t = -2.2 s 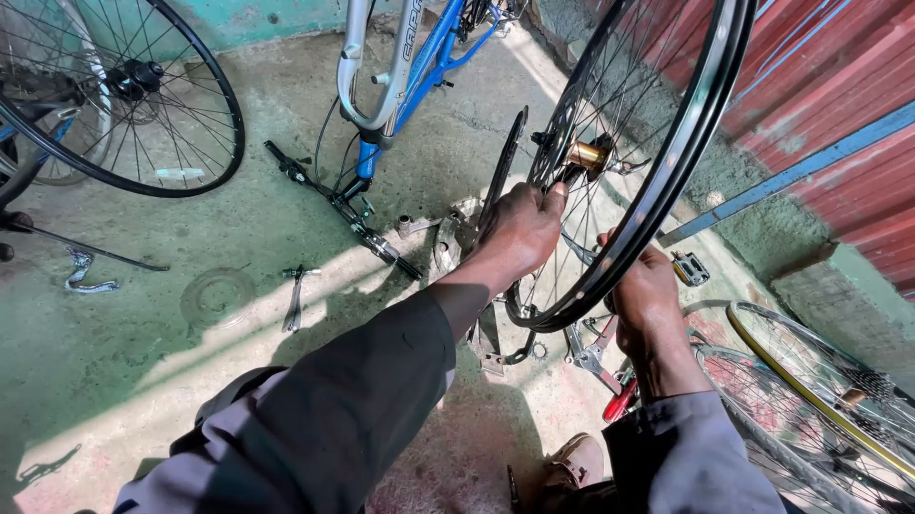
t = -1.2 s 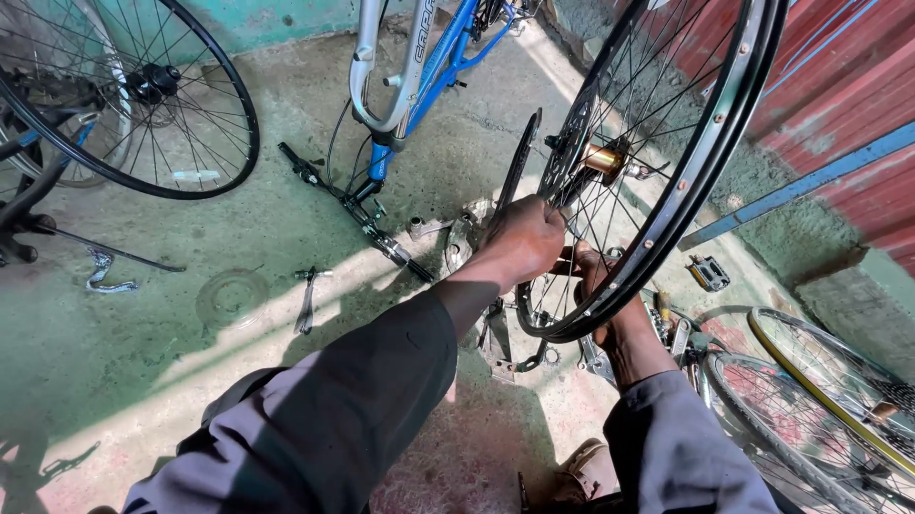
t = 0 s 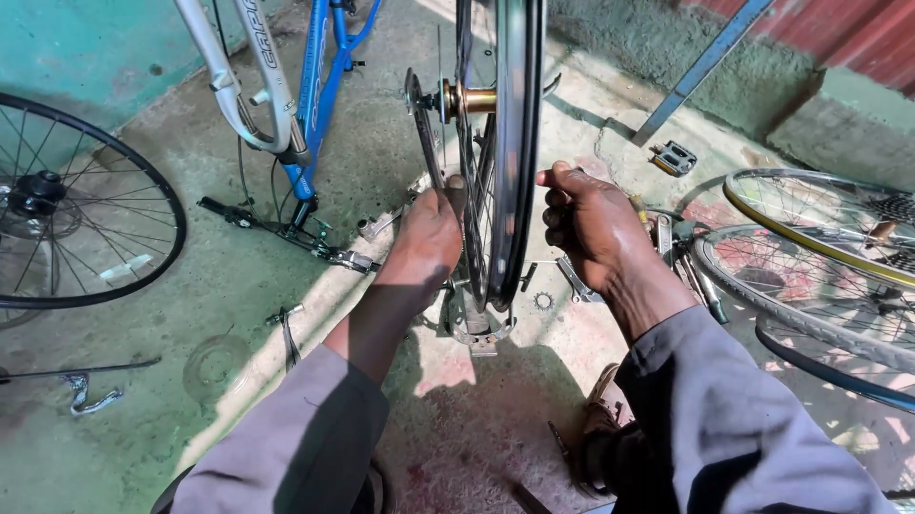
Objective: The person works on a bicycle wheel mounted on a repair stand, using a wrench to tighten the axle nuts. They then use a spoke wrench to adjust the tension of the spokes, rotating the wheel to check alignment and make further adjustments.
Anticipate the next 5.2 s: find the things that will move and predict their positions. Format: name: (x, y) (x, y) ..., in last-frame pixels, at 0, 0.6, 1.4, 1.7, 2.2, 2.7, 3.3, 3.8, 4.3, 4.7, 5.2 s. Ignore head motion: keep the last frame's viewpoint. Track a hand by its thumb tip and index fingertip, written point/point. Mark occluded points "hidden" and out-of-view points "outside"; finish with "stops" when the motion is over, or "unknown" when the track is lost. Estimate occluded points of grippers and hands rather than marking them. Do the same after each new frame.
black bicycle wheel with gold hub: (497, 107) (494, 99) (487, 88) (478, 89) (495, 96) (490, 96) (489, 90) (465, 103) (458, 108) (441, 98) (467, 106)
small metal spoke wrench: hidden hidden hidden (483, 213) (630, 164) (647, 152) (661, 134) (648, 144) (685, 143) (716, 142) hidden
left hand: (440, 189)/(460, 209) (456, 205)/(471, 206) (470, 214)/(476, 189) (401, 146)/(408, 139) (449, 229)/(455, 224) (475, 224)/(465, 224) (475, 224)/(446, 220) (411, 160)/(426, 188) (468, 175)/(469, 194) (471, 204)/(463, 201) (474, 216)/(470, 208)
right hand: (558, 164)/(540, 179) (523, 172)/(513, 188) (485, 206)/(477, 221) (498, 185)/(490, 210) (659, 119)/(635, 130) (693, 110)/(680, 103) (693, 88)/(682, 88) (694, 115)/(677, 114) (726, 109)/(708, 118) (740, 113)/(748, 102) (537, 176)/(527, 178)

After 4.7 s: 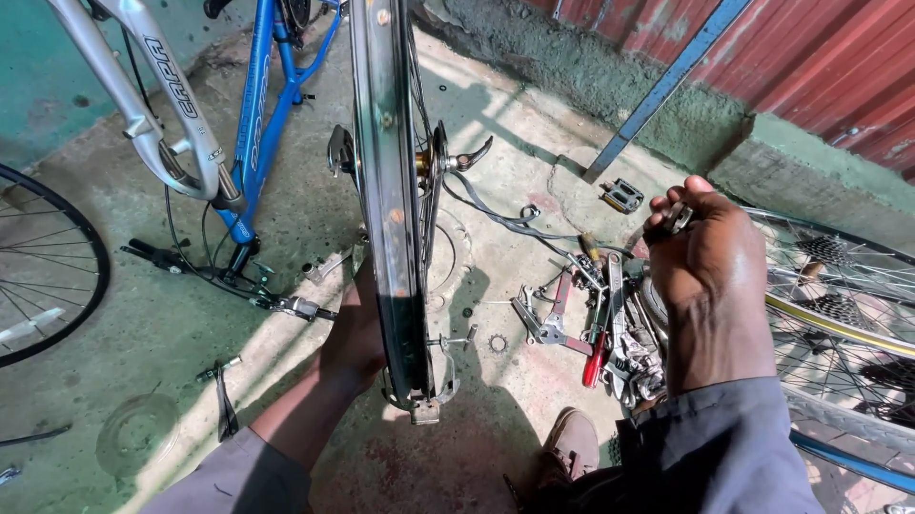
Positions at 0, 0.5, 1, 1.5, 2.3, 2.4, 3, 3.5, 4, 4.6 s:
black bicycle wheel with gold hub: (400, 171) (427, 179) (432, 173) (445, 172) (454, 178) (453, 179) (409, 206) (418, 177) (412, 160) (414, 151)
small metal spoke wrench: (672, 218) hidden hidden hidden hidden hidden (577, 351) hidden hidden hidden
small can with dark red interior: hidden hidden (687, 419) (687, 419) (687, 419) (687, 419) (687, 419) (687, 419) (713, 425) (780, 491)
left hand: (431, 278)/(426, 269) (435, 288)/(432, 278) (428, 268)/(437, 283) (400, 290)/(413, 286) (431, 368)/(432, 370) (433, 347)/(434, 365) (448, 302)/(449, 296) (435, 299)/(433, 292) (427, 296)/(424, 286) (438, 294)/(437, 284)
right hand: (692, 194)/(699, 180) (497, 251)/(488, 252) (455, 288)/(446, 312) (494, 411)/(496, 395) (444, 409)/(462, 408) (459, 413)/(475, 406) (539, 354)/(542, 348) (650, 370)/(653, 380) (667, 401)/(673, 403) (637, 362)/(647, 362)

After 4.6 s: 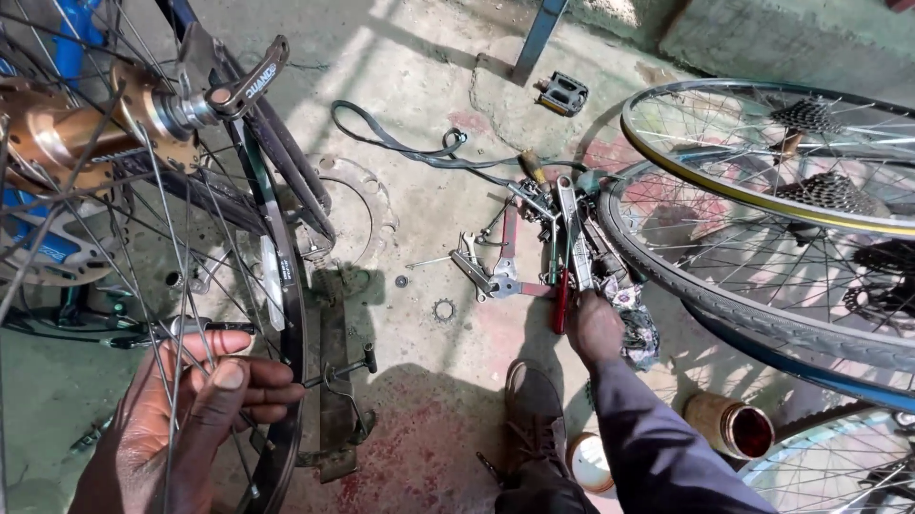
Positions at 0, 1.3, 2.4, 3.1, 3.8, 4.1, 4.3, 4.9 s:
black bicycle wheel with gold hub: (93, 136) (174, 46) (73, 169) (92, 172) (97, 174) (132, 160) (132, 167) (112, 183)
small metal spoke wrench: hidden (440, 313) (457, 186) (494, 239) (215, 335) (220, 365) (224, 384) (232, 431)
left hand: (227, 372)/(239, 343) (218, 313)/(213, 303) outside (3, 425)/(99, 376) outside/(47, 371) (67, 377)/(114, 355) (101, 392)/(131, 377) (71, 447)/(149, 427)
right hand: (575, 307)/(586, 303) (451, 311)/(437, 261) (484, 175)/(482, 171) (515, 212)/(538, 192) (210, 338)/(234, 323) (211, 354)/(234, 340) (226, 358)/(243, 342) (195, 398)/(231, 379)

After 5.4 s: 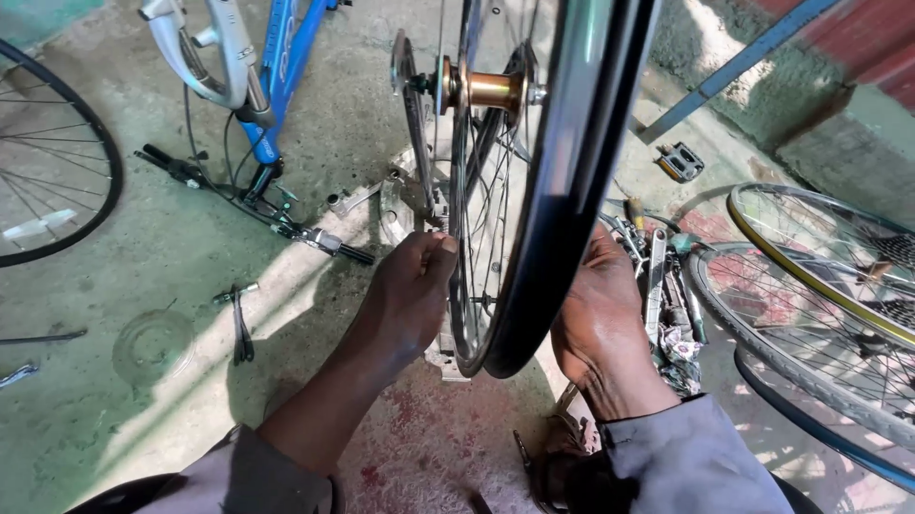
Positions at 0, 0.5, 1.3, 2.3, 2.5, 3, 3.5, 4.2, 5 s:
black bicycle wheel with gold hub: (522, 100) (528, 98) (543, 106) (526, 110) stops
left hand: (451, 240)/(454, 248) (437, 223)/(452, 249) (435, 236)/(453, 264) (409, 269)/(404, 281) (402, 309)/(401, 301) (410, 304)/(407, 294) (416, 296)/(408, 285) (409, 225)/(427, 221) (453, 207)/(491, 229)
right hand: (533, 238)/(544, 233) (535, 232)/(548, 238) (524, 237)/(524, 232) (489, 247)/(472, 271) (485, 248)/(466, 264) (484, 253)/(468, 268) (488, 251)/(474, 276) (541, 212)/(535, 233) (535, 215)/(521, 232)

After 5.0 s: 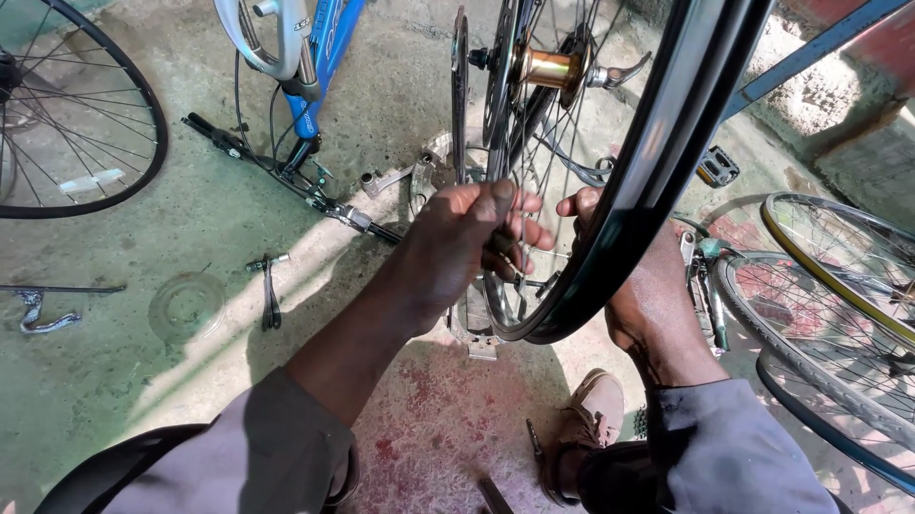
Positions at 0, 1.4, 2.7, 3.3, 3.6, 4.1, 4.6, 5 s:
left hand: (505, 178)/(536, 207) (510, 176)/(539, 169) (502, 150)/(529, 182) (502, 177)/(523, 221) (497, 182)/(506, 227) (504, 192)/(506, 233) (497, 196)/(502, 234) (492, 214)/(503, 221)
right hand: (584, 194)/(566, 212) (575, 198)/(561, 221) (586, 178)/(572, 193) (591, 196)/(579, 195) (586, 187)/(584, 197) (599, 182)/(594, 205) (589, 195)/(587, 204) (587, 191)/(584, 202)

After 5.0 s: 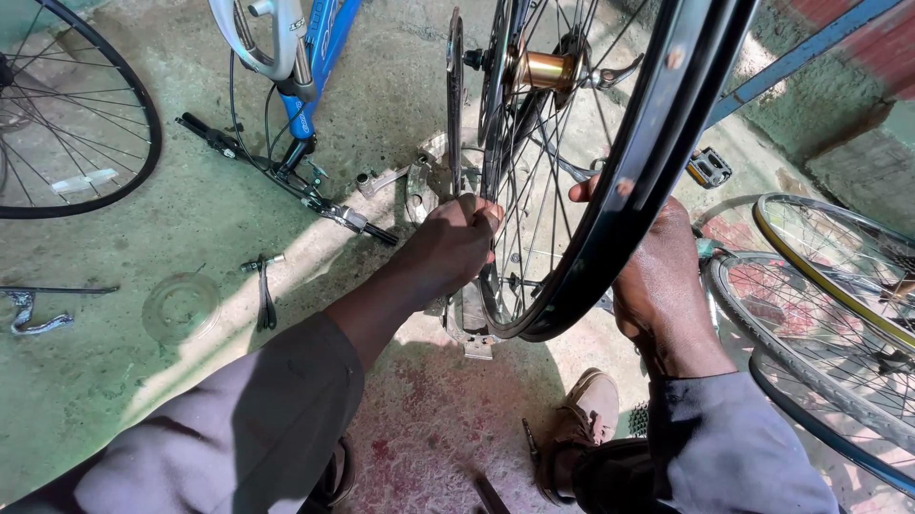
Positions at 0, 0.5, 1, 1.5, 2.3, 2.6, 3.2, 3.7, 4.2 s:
left hand: (491, 214)/(502, 221) (545, 188)/(520, 210) (505, 227)/(494, 227) (490, 194)/(497, 223) (518, 203)/(510, 240) (506, 164)/(529, 206) (507, 180)/(528, 221) (501, 176)/(490, 225) (506, 184)/(498, 231)
right hand: (585, 189)/(582, 200) (595, 195)/(582, 197) (592, 188)/(585, 201) (590, 176)/(584, 194) (545, 253)/(550, 220) (540, 241)/(550, 220) (534, 244)/(550, 225) (535, 240)/(549, 230) (527, 236)/(535, 225)

